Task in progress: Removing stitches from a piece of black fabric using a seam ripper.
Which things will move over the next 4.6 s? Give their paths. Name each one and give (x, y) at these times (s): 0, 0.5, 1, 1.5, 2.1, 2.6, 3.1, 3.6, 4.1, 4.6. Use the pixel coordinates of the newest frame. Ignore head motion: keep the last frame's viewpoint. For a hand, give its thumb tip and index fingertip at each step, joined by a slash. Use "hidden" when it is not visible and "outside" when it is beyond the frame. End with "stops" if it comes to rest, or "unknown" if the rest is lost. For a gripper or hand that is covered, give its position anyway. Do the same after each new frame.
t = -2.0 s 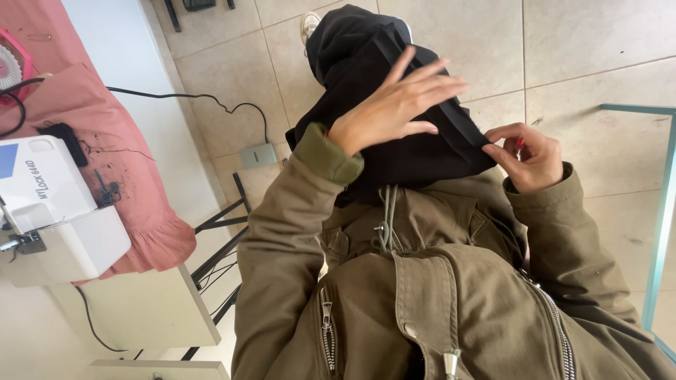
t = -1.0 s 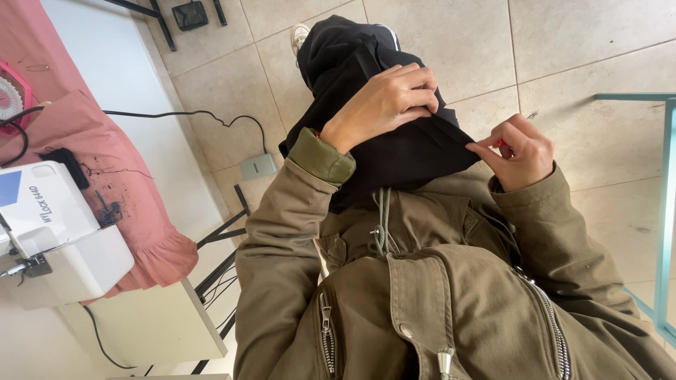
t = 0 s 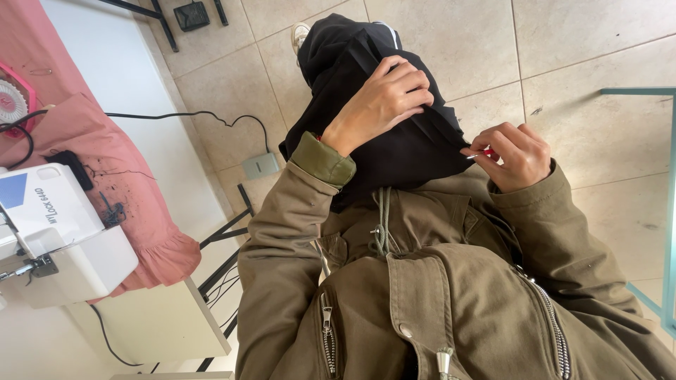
red seam ripper: (487, 153) (489, 153) (489, 150) (483, 143) (443, 148) (448, 144) (458, 144) (458, 140) (451, 131) (453, 130)
left hand: (423, 111)/(427, 100) (422, 114)/(426, 100) (418, 112)/(413, 100) (404, 113)/(405, 108) (418, 112)/(423, 94) (414, 125)/(413, 108) (410, 126)/(407, 119) (416, 119)/(404, 118) (417, 106)/(407, 106) (416, 106)/(406, 105)
right hand: (465, 150)/(480, 150) (467, 149)/(483, 152) (466, 149)/(488, 153) (469, 145)/(485, 145) (419, 147)/(434, 134) (423, 144)/(434, 137) (432, 139)/(440, 131) (429, 140)/(434, 130) (424, 137)/(431, 133) (424, 136)/(429, 134)

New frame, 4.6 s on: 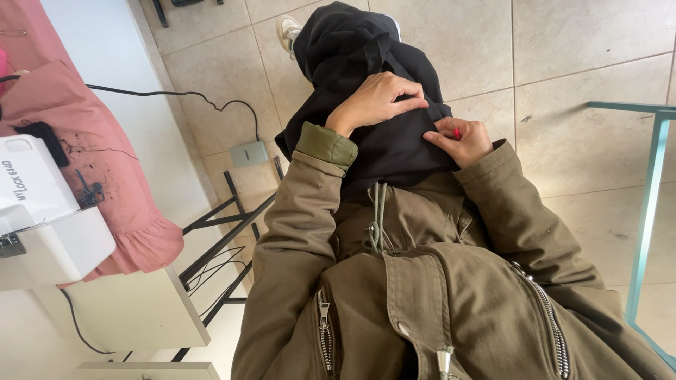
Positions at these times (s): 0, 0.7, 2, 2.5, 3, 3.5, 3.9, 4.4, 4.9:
black fabric: (378, 129) (378, 129) (378, 125) (378, 123) (368, 94) (370, 89) (371, 87) (376, 89) (378, 90)
red seam ripper: (457, 133) (458, 132) (475, 128) (471, 127) (462, 132) (459, 132) (459, 133) (460, 155) (452, 163)
left hand: (427, 105)/(416, 104) (428, 105)/(417, 105) (423, 122)/(432, 102) (428, 106)/(426, 91) (415, 136)/(423, 131) (418, 139)/(432, 134) (424, 137)/(424, 133) (404, 134)/(410, 132) (406, 141)/(407, 140)
right hand: (428, 137)/(433, 135) (428, 137)/(434, 135) (442, 138)/(443, 129) (441, 134)/(448, 126) (434, 144)/(432, 144) (434, 143)/(432, 145) (434, 144)/(431, 143) (425, 159)/(446, 139) (422, 160)/(431, 149)

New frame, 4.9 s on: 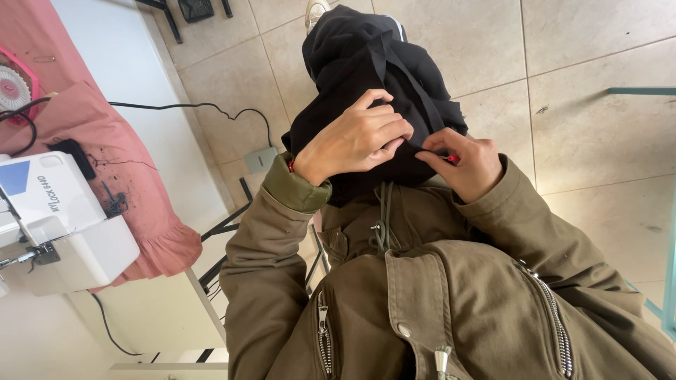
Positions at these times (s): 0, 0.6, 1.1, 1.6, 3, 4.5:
black fabric: (372, 90) (388, 96) (388, 96) (388, 96) (372, 112) (381, 105)
red seam ripper: (451, 158) (454, 153) (454, 155) (454, 154) (432, 193) (462, 147)
left hand: (401, 139)/(401, 138) (407, 136)/(408, 129) (407, 137)/(408, 130) (407, 137)/(407, 131) (381, 160)/(385, 162) (411, 127)/(404, 123)
right hand: (420, 157)/(428, 145) (422, 156)/(423, 146) (423, 157)/(423, 146) (422, 156)/(422, 146) (418, 170)/(429, 177) (432, 153)/(431, 146)

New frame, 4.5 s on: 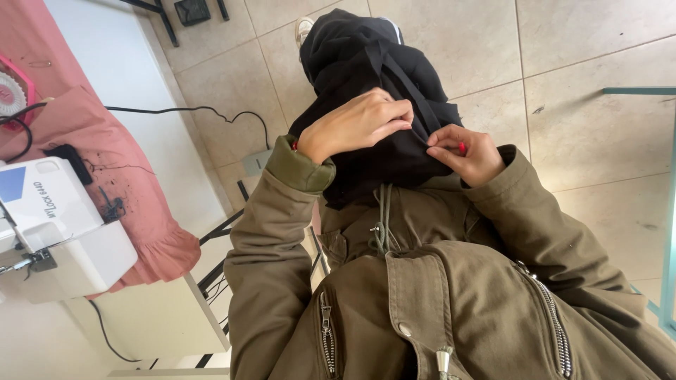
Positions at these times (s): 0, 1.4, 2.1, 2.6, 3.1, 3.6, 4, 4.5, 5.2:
black fabric: (380, 106) (367, 99) (367, 100) (369, 100) (368, 100) (368, 100) (367, 96) (369, 92) (370, 100)
red seam ripper: (462, 147) (472, 116) (472, 117) (472, 117) (472, 117) (473, 115) (463, 124) (462, 127) (455, 130)
left hand: (411, 128)/(403, 124) (399, 143)/(416, 127) (394, 143)/(415, 130) (398, 145)/(418, 133) (403, 147)/(420, 136) (402, 146)/(420, 135) (408, 139)/(417, 131) (414, 140)/(417, 138) (397, 151)/(407, 140)
right hand: (432, 153)/(430, 146) (438, 116)/(437, 117) (440, 116)/(435, 124) (440, 118)/(435, 124) (440, 118)/(433, 120) (440, 118)/(432, 117) (430, 137)/(427, 118) (428, 138)/(425, 117) (422, 146)/(417, 127)

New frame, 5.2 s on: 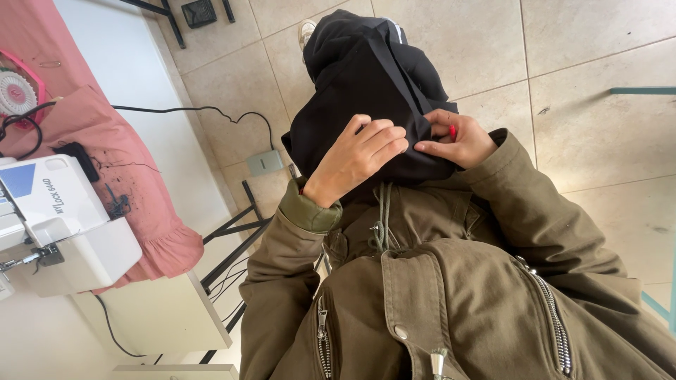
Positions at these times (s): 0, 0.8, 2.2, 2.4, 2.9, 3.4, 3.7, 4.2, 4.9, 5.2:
black fabric: (368, 101) (385, 101) (383, 103) (382, 104) (380, 105) (383, 104) (389, 92) (388, 100) (375, 146) (372, 158)
red seam ripper: (453, 131) (447, 139) (445, 143) (448, 143) (457, 139) (475, 123) (437, 165) (430, 150) (495, 137) (538, 124)
left hand: (393, 151)/(403, 141) (392, 158)/(401, 154) (395, 162)/(401, 158) (394, 162)/(401, 157) (393, 161)/(400, 158) (395, 152)/(405, 143) (400, 132)/(410, 121) (386, 132)/(389, 121) (311, 189)/(287, 167) (281, 231)/(259, 200)
right hand: (420, 147)/(416, 128) (414, 160)/(422, 148) (413, 161)/(423, 159) (416, 159)/(427, 156) (423, 156)/(433, 154) (435, 137)/(444, 115) (410, 162)/(432, 148) (403, 144)/(410, 133) (459, 123)/(461, 115) (501, 109)/(507, 106)

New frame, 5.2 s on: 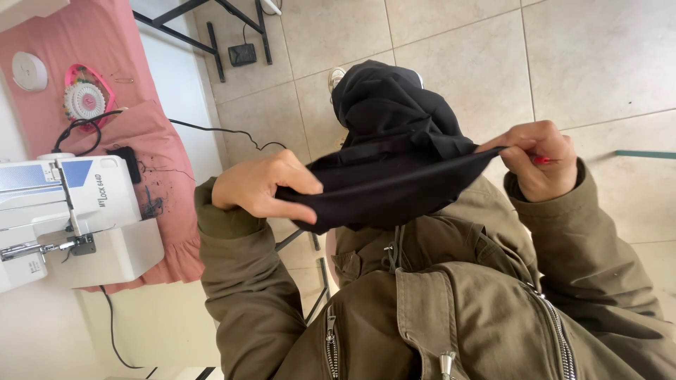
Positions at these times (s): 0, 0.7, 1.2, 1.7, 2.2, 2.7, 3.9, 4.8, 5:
black fabric: (393, 174) (394, 173) (392, 167) (402, 164) (391, 147) (403, 157) (404, 150) (399, 150) (396, 148)
red seam ripper: (540, 159) (514, 161) (511, 208) (507, 197) (503, 187) (466, 169) (549, 99) (515, 153) (500, 164)
left hand: (307, 228)/(291, 200) (319, 246)/(310, 244) (316, 155)/(279, 156) (336, 202)/(294, 196) (355, 104)/(324, 105) (425, 136)/(430, 114) (363, 176)/(344, 157) (332, 140)/(323, 133) (347, 155)/(343, 147)
right hand: (507, 145)/(513, 142) (498, 140)/(487, 139) (483, 218)/(487, 206) (489, 156)/(501, 140) (470, 174)/(480, 163) (452, 162)/(450, 155) (503, 116)/(508, 109) (495, 143)/(495, 139) (487, 140)/(486, 141)

